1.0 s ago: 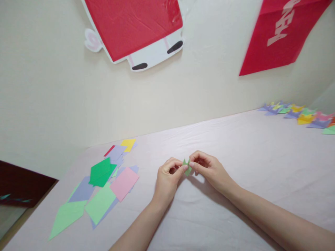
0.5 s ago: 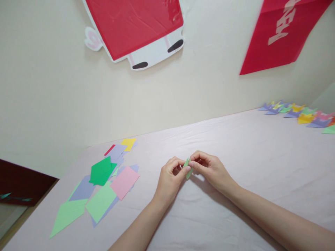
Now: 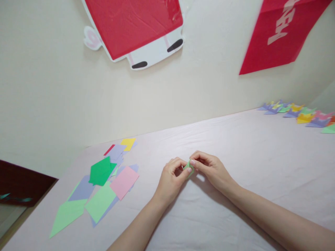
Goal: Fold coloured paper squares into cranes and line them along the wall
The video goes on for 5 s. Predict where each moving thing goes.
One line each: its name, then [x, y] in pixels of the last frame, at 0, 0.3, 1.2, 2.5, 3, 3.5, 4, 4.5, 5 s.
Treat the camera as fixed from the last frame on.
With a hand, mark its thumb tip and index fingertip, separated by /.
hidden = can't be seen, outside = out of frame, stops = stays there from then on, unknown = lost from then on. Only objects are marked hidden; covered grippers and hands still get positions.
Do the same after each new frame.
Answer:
light green paper crane: [188, 168] [188, 168] [187, 166] [188, 167] [188, 167] [190, 165] [192, 159] [194, 160] [189, 161]
left hand: [192, 167]/[191, 174] [191, 166]/[189, 172] [187, 164]/[186, 168] [186, 164]/[186, 167] [187, 163]/[186, 166] [187, 163]/[187, 169] [187, 165]/[187, 167] [187, 166]/[189, 164] [183, 164]/[185, 164]

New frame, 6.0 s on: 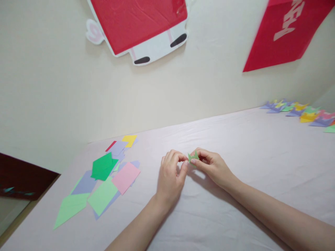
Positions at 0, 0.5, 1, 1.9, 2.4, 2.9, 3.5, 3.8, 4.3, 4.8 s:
right hand: [190, 159]/[195, 166] [190, 158]/[192, 163] [190, 158]/[194, 162] [192, 155]/[193, 157] [194, 154]/[196, 157] [190, 158]/[192, 159] [191, 157]/[192, 160] [191, 157]/[192, 162] [190, 159]/[189, 164] [191, 159]/[189, 163]

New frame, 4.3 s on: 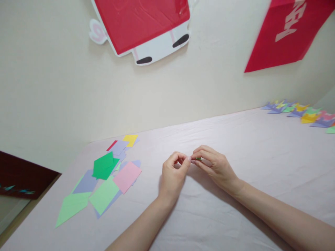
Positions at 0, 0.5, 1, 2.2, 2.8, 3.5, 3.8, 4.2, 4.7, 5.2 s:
light green paper crane: [196, 159] [199, 159] [195, 159] [197, 159] [199, 162] [199, 163] [192, 159] stops
left hand: [190, 157]/[190, 164] [192, 158]/[190, 164] [193, 158]/[191, 162] [195, 158]/[192, 162] [193, 158]/[193, 161] [197, 162]/[196, 166] [190, 157]/[188, 163] [185, 155]/[185, 163] [194, 158]/[190, 163] [192, 157]/[188, 163]
right hand: [192, 159]/[191, 163] [192, 159]/[190, 162] [194, 157]/[194, 162] [193, 158]/[194, 161] [194, 157]/[195, 160] [194, 155]/[195, 157] [194, 155]/[195, 149] [195, 158]/[188, 160] [193, 156]/[197, 158] [192, 155]/[195, 150]

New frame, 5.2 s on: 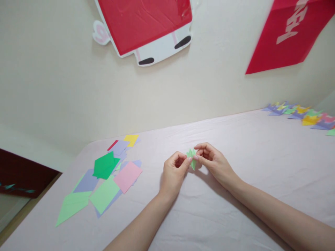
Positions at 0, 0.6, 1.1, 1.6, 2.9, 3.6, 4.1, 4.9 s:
left hand: [192, 158]/[188, 164] [191, 158]/[188, 160] [191, 160]/[181, 157] [198, 162]/[193, 173] [202, 167]/[197, 174] [199, 166]/[198, 170] [196, 162]/[199, 168] [190, 174]/[199, 166]
right hand: [193, 155]/[196, 151] [192, 157]/[196, 160] [192, 158]/[193, 151] [193, 159]/[197, 164] [194, 155]/[200, 164] [197, 153]/[199, 160] [196, 153]/[197, 163] [194, 160]/[193, 163]

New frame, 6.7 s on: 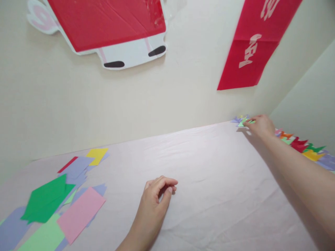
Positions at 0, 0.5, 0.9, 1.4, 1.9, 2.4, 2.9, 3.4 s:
lavender paper crane: hidden [220, 137] [220, 137] [220, 137] [220, 137] [218, 138] [251, 127] [255, 128]
right hand: [245, 123]/[245, 124] [241, 117]/[241, 116] unknown

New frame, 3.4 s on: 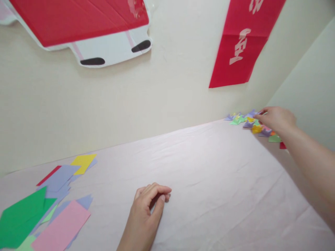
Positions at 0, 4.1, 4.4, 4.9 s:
pink paper square: [63, 228] [46, 238] [129, 223] [165, 215]
left hand: [165, 194]/[172, 196] [36, 234]/[29, 244] [116, 233]/[123, 224] [154, 235]/[168, 222]

